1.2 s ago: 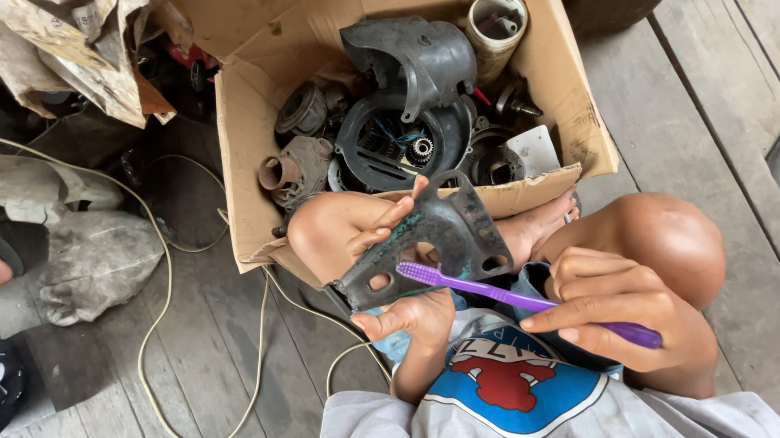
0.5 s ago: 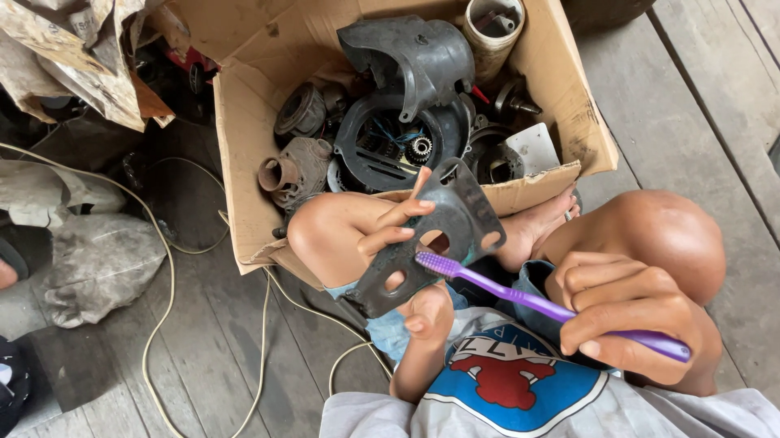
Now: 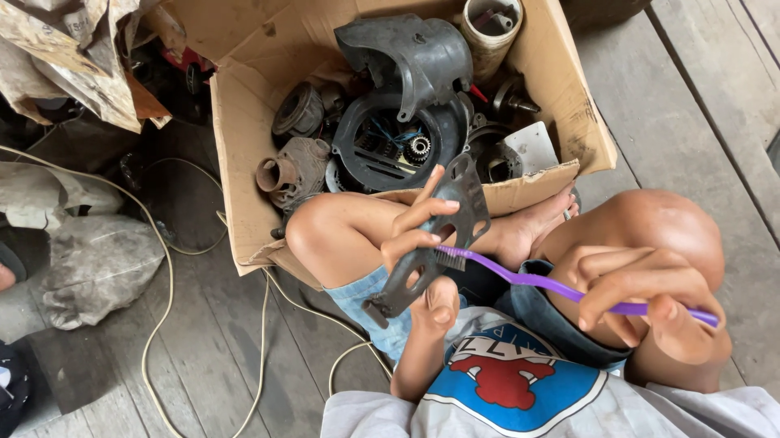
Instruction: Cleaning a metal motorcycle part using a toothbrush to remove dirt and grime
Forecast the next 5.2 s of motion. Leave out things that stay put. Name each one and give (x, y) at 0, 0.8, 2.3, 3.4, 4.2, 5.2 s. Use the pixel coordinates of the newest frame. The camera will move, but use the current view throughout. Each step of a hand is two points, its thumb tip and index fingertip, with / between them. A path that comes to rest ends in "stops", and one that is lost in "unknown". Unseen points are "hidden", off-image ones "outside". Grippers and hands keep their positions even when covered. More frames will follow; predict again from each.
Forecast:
dark triangular metal bracket: (436, 237) (445, 213) (450, 196) (428, 202) (453, 207) (457, 178)
purple toothbrush: (573, 293) (572, 268) (512, 234) (494, 278) (489, 297) (506, 237)
left hand: (437, 320)/(433, 237) (456, 277)/(449, 208) (386, 218)/(417, 168) (355, 248)/(336, 182) (373, 254)/(376, 160) (382, 204)/(392, 127)
right hand: (659, 306)/(581, 332) (636, 267)/(570, 293) (532, 280)/(503, 216) (541, 311)/(495, 270) (527, 326)/(486, 287) (523, 276)/(504, 266)

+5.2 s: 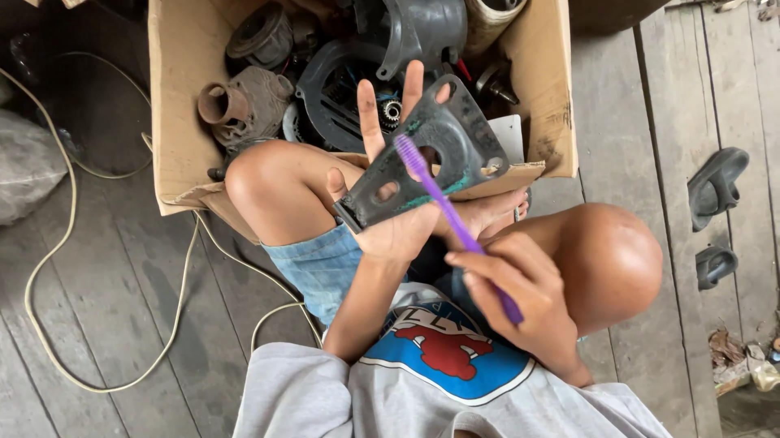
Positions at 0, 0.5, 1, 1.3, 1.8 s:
purple toothbrush: (461, 231) (446, 248) (436, 272) (461, 248) (403, 293)
right hand: (469, 273)/(453, 260) (454, 308)/(449, 288) (455, 325)/(445, 297) (463, 314)/(457, 287) (417, 369)/(417, 328)

